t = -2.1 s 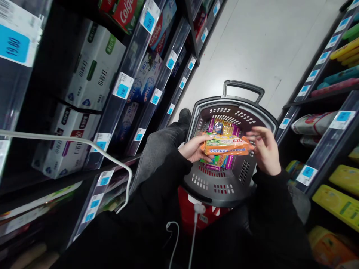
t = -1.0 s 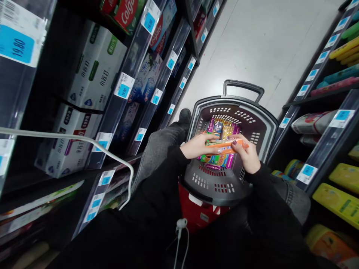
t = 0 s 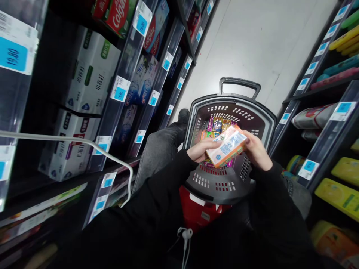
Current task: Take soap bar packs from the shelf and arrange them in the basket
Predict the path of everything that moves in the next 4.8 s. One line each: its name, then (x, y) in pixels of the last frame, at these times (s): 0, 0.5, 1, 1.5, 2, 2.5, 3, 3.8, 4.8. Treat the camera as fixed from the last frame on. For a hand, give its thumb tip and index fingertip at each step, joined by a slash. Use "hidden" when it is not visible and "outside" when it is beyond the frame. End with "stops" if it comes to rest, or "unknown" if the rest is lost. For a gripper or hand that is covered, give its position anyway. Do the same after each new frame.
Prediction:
orange soap bar pack: (227, 146) (228, 144) (233, 137) (237, 140) (239, 141) (234, 147) (227, 144) (224, 140) (232, 139)
left hand: (224, 143)/(225, 146) (219, 138)/(232, 143) (228, 152)/(225, 139) (230, 162)/(230, 142) (229, 171)/(234, 141) (232, 169)/(231, 136) (228, 159)/(222, 133) (221, 150)/(211, 129) (226, 162)/(215, 134)
right hand: (242, 138)/(232, 138) (227, 149)/(233, 118) (236, 135)/(243, 119) (240, 138)/(244, 122) (237, 144)/(238, 121) (223, 164)/(238, 125) (225, 163)/(241, 142) (247, 151)/(246, 154) (254, 148)/(252, 146)

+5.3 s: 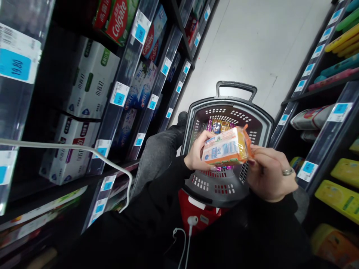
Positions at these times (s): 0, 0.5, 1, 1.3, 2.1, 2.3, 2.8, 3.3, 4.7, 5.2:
orange soap bar pack: (225, 147) (234, 151) (229, 158) (231, 160) (201, 121) (197, 115) stops
left hand: (215, 172)/(215, 143) (210, 157)/(230, 149) (221, 170)/(223, 146) (221, 170)/(222, 147) (199, 157)/(197, 145) (196, 158)/(196, 146) (198, 158)/(198, 145) (200, 158)/(200, 147) stops
right hand: (249, 158)/(247, 158) (231, 156)/(238, 142) (220, 166)/(226, 151) (219, 166)/(229, 151) unknown

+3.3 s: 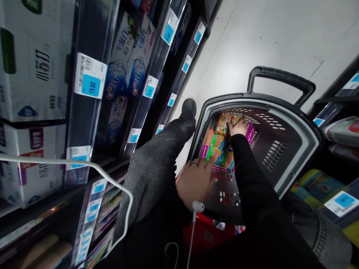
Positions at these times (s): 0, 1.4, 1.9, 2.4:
right hand: (227, 121)/(241, 118) (217, 133)/(223, 118) (232, 123)/(242, 121) (235, 125)/(247, 122)

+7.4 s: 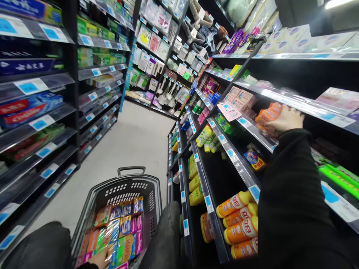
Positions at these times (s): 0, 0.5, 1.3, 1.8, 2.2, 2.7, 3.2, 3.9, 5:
pair of orange soap bar packs: (271, 117) (202, 174) (146, 191) (139, 186) (122, 217) (123, 213) (126, 213) (126, 216) hidden
orange soap bar pack: (266, 122) (188, 169) (131, 195) (83, 179) (80, 187) (78, 190) (84, 185) (88, 183) (124, 181)
orange soap bar pack: (261, 124) (182, 163) (122, 197) (95, 180) (93, 187) (95, 188) (97, 185) (100, 184) (112, 188)
right hand: (263, 122)/(284, 108) (200, 182)/(202, 159) (147, 188)/(136, 190) (138, 182)/(139, 184) (119, 214)/(123, 219) (105, 231)/(115, 215) (114, 230)/(118, 214) (121, 228)/(127, 209) (133, 179)/(133, 181)

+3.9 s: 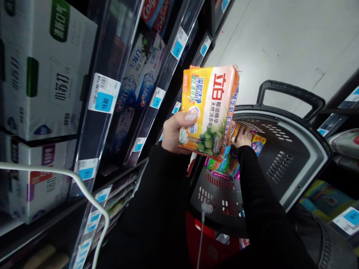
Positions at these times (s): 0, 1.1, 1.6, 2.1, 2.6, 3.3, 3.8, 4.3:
orange soap bar pack: (206, 109) (320, 198) (301, 191) (220, 150) stops
orange soap bar pack: (231, 116) (251, 145) (229, 120) (220, 115) (221, 114) (254, 154) (233, 150) (233, 150)
left hand: (196, 114)/(217, 95) (260, 145)/(255, 127) (217, 92)/(239, 93) (192, 92)/(215, 84) (192, 89)/(227, 85) (237, 129)/(227, 119) (221, 138)/(210, 119) (221, 139)/(207, 118)
right hand: (231, 140)/(242, 125) (350, 190)/(314, 162) (287, 164)/(267, 158) (224, 144)/(225, 145) (222, 145)/(227, 146) (254, 159)/(255, 151) (233, 151)/(234, 149) (235, 149)/(239, 150)

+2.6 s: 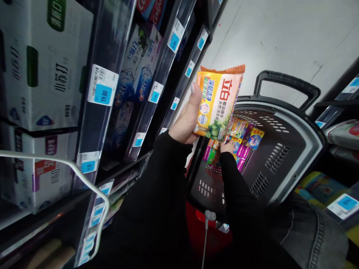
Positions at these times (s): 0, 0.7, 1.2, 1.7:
orange soap bar pack: (218, 103) (251, 145) (232, 144) (232, 144)
left hand: (188, 78)/(222, 74) (234, 119)/(224, 111) (219, 130)/(208, 112) (219, 131)/(205, 111)
right hand: (221, 140)/(226, 141) (251, 150)/(253, 143) (232, 146)/(233, 144) (234, 143)/(238, 145)

